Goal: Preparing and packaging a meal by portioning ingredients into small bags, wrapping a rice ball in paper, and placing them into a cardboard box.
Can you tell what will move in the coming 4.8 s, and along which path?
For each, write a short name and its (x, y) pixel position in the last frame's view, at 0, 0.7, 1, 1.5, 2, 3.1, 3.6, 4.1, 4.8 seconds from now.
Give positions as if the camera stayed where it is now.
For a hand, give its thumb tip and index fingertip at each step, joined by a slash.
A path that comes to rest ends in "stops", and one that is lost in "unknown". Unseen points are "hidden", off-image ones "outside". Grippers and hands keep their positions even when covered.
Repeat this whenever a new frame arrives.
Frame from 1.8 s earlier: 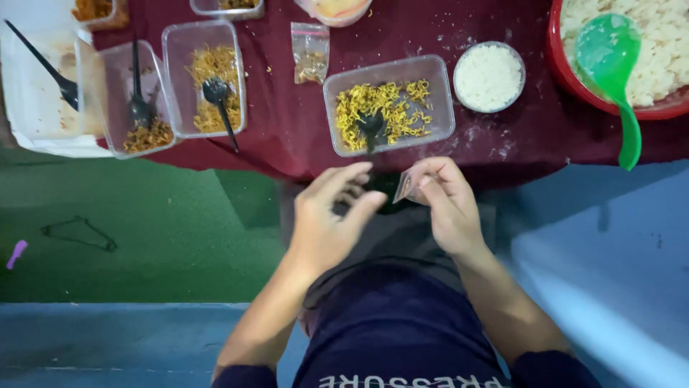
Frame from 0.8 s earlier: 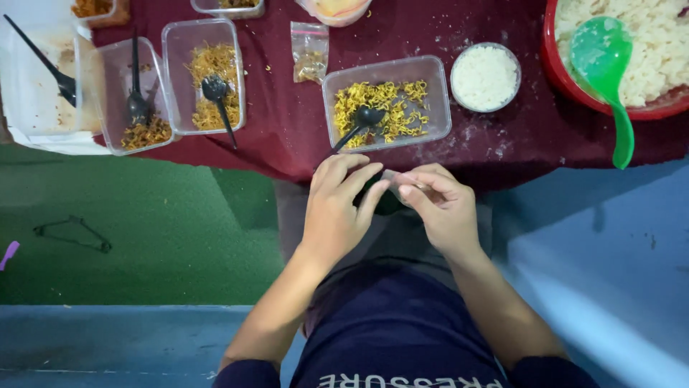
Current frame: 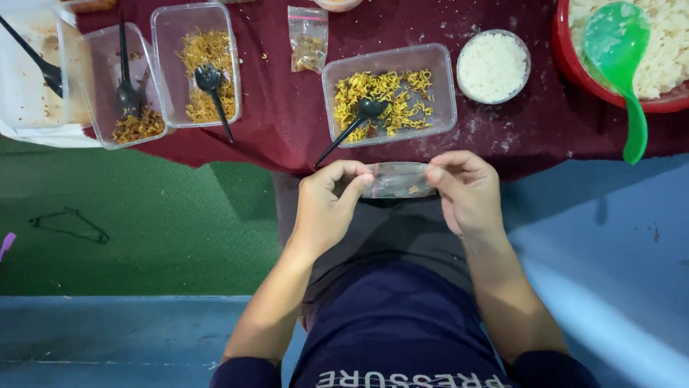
small zip bag for yellow noodles: (398, 180) (388, 187) (394, 192) (391, 185) (400, 189) (328, 128) (350, 101) (353, 91) (348, 83)
black plastic spork: (356, 123) (356, 123) (356, 123) (356, 123) (356, 123) (432, 81) (442, 98) (418, 115) (455, 90)
left hand: (369, 176)/(369, 175) (401, 210)/(393, 210) (383, 203)/(391, 207) (397, 196)/(400, 193) (405, 205)/(407, 197) (322, 135)/(322, 128) (347, 108)/(345, 104) (347, 106)/(346, 99) (360, 90)/(349, 88)
right hand: (428, 172)/(435, 160) (394, 207)/(398, 197) (404, 203)/(403, 200) (391, 210)/(404, 182) (404, 189)/(407, 184) (460, 81)/(456, 76) (476, 91)/(465, 91) (458, 98)/(440, 105) (513, 76)/(491, 78)

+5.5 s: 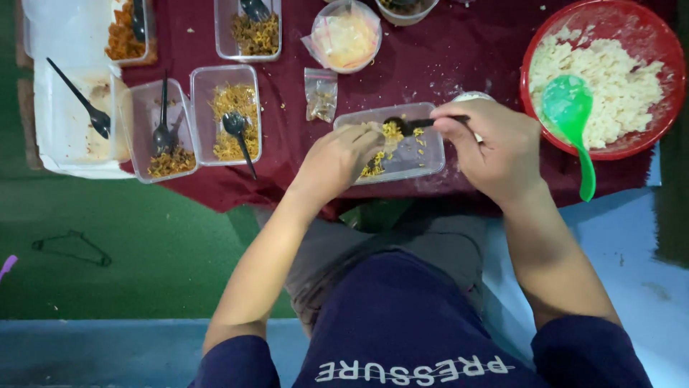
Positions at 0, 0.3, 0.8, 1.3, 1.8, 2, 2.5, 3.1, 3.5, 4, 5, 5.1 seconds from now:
small zip bag for yellow noodles: (379, 137) (378, 138) (379, 134) (379, 136) (378, 137) (379, 135) (377, 131) (379, 135) (376, 132) (362, 139) (345, 135) (354, 135)
black plastic spork: (422, 123) (413, 125) (423, 121) (402, 138) (403, 138) (416, 131) (428, 128) (415, 138) (408, 142) (407, 148) (419, 149) (433, 148)
left hand: (382, 149)/(380, 138) (383, 148)/(378, 141) (383, 145)/(376, 142) (383, 148)/(385, 146) (379, 148)/(381, 148) (375, 146)/(378, 145) (374, 143)/(374, 148) (376, 152)/(379, 148) (372, 149)/(376, 145) (352, 150)/(357, 146) (348, 145)/(348, 143) (355, 140)/(354, 135)
right hand: (433, 116)/(434, 111) (435, 119)/(433, 116) (446, 115)/(441, 115) (414, 135)/(409, 136) (414, 139)/(410, 137) (434, 122)/(429, 124) (462, 109)/(452, 116) (432, 131)/(427, 133) (424, 139)/(423, 140) (417, 168)/(412, 167) (457, 134)/(442, 138) (475, 135)/(460, 136)

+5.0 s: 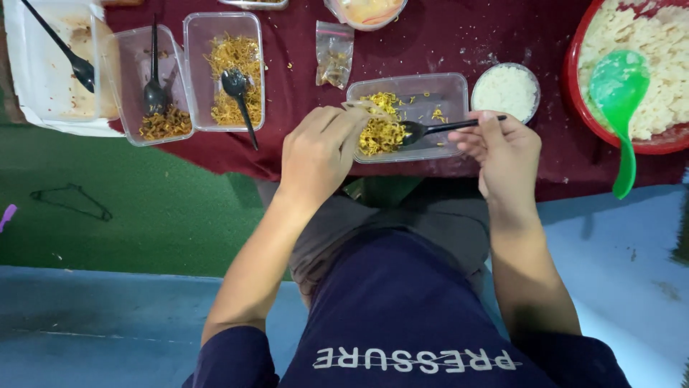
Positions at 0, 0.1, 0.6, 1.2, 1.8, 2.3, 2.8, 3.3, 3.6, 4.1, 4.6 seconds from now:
small zip bag for yellow noodles: (361, 109) (371, 110) (401, 121) (399, 123) (393, 119) (372, 107) (370, 107) (395, 123) (398, 124) (392, 122) (368, 108)
black plastic spork: (439, 127) (454, 126) (478, 107) (449, 123) (423, 134) (469, 107) (431, 124) (480, 113) (446, 130) (455, 120) (419, 129)
left hand: (363, 121)/(363, 119) (371, 116)/(371, 111) (395, 126)/(399, 117) (397, 130)/(381, 134) (386, 142)/(391, 131) (361, 116)/(357, 115) (363, 114)/(363, 111) (394, 126)/(383, 130) (385, 132)/(381, 136) (380, 133)/(385, 128) (371, 116)/(370, 115)
right hand: (486, 113)/(467, 117) (506, 115)/(488, 115) (547, 93)/(523, 100) (486, 125)/(477, 121) (443, 137)/(435, 126) (516, 92)/(495, 94) (472, 110)/(454, 110) (544, 102)/(517, 106) (472, 143)/(464, 132) (517, 122)/(494, 115) (453, 118)/(437, 119)

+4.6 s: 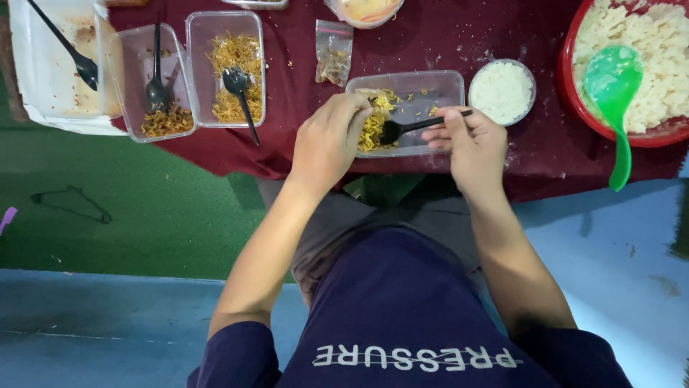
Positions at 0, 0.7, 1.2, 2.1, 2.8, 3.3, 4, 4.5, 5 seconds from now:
small zip bag for yellow noodles: (368, 101) (394, 113) (397, 116) (406, 114) (394, 136) (397, 158) (369, 114) (322, 48) (333, 57)
black plastic spork: (418, 124) (481, 110) (449, 120) (421, 132) stops
left hand: (371, 109)/(369, 109) (378, 116)/(381, 118) (382, 127)/(384, 119) (404, 118)/(399, 118) (401, 143)/(399, 121) (397, 156)/(394, 156) (353, 106)/(355, 102) (326, 43)/(307, 24) (330, 42)/(327, 39)
right hand: (451, 112)/(435, 114) (546, 101)/(520, 102) (477, 132)/(472, 125) (417, 120)/(428, 94) (417, 135)/(416, 135) (399, 153)/(400, 155) (406, 153)/(424, 124) (449, 156)/(453, 150) (444, 157)/(446, 152)

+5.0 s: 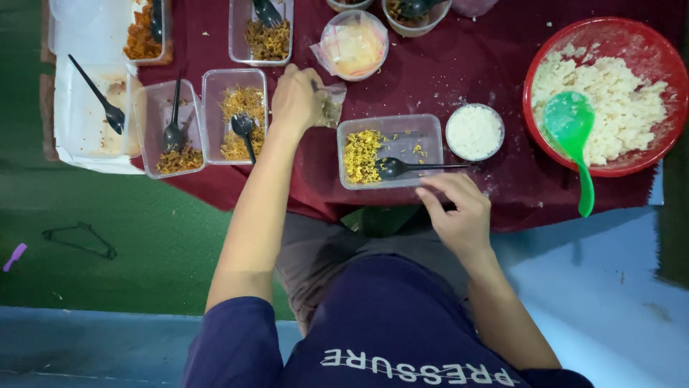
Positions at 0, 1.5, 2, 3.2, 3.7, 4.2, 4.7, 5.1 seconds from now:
small zip bag for yellow noodles: (326, 105) (400, 187) (371, 156) (365, 151) (344, 165) (347, 163) (384, 73) outside
small zip bag of brown topping: (332, 107) (440, 173) (400, 139) (394, 150) (375, 162) (379, 154) (432, 54) outside
black plastic spork: (412, 167) (350, 103) (201, 5) stops
clear tub of yellow noodles: (390, 151) (327, 94) (186, 21) stops
small round cup of rice: (475, 131) (475, 131) (475, 131) (475, 131) (456, 153) (453, 153) (515, 84) outside
clear tub of orange food: (145, 29) (145, 29) (134, 25) (130, 17) stops
left hand: (323, 92)/(321, 90) (266, 95)/(271, 96) (150, 49)/(164, 59) (385, 166)/(376, 158) (357, 165)/(356, 157) (359, 162)/(359, 158) (392, 77)/(405, 73) outside
right hand: (420, 187)/(421, 182) (415, 180)/(419, 169) (387, 149)/(387, 139) (444, 164)/(523, 140) (425, 182)/(505, 134) (422, 188)/(512, 110) (490, 100)/outside outside

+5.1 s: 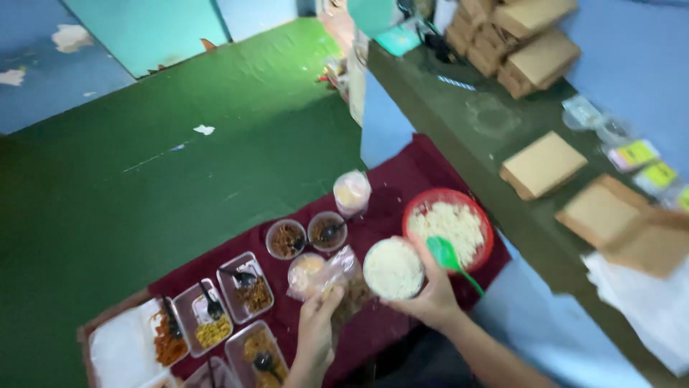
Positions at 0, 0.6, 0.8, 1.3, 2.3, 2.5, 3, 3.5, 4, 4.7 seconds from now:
small zip bag for yellow noodles: (334, 286) (526, 225) (582, 242) (619, 227) (609, 201) (614, 205) (651, 233) (597, 213) (656, 243) (674, 266)
small zip bag of brown topping: (351, 280) (552, 232) (601, 250) (629, 233) (617, 209) (621, 213) (657, 241) (614, 221) (663, 257) outside
small round cup of rice: (393, 268) (651, 256) outside outside outside outside outside outside outside outside
brown cardboard box with hinged lid: (624, 224) (624, 224) (624, 224) (624, 224) (624, 224) (624, 224) (624, 224) (624, 224) (624, 224) (605, 159)
left hand: (341, 287)/(345, 278) (552, 243)/(536, 238) (599, 259)/(591, 250) (621, 233)/(628, 227) (611, 208)/(608, 204) (616, 209)/(617, 204) (655, 239)/(645, 233) (608, 222)/(601, 219) (669, 252)/(663, 238) (597, 202)/(609, 165)
right hand: (383, 300)/(411, 232) (608, 260)/outside (684, 271)/outside (688, 279)/outside outside outside outside outside (666, 270)/(688, 257) outside/(673, 254)

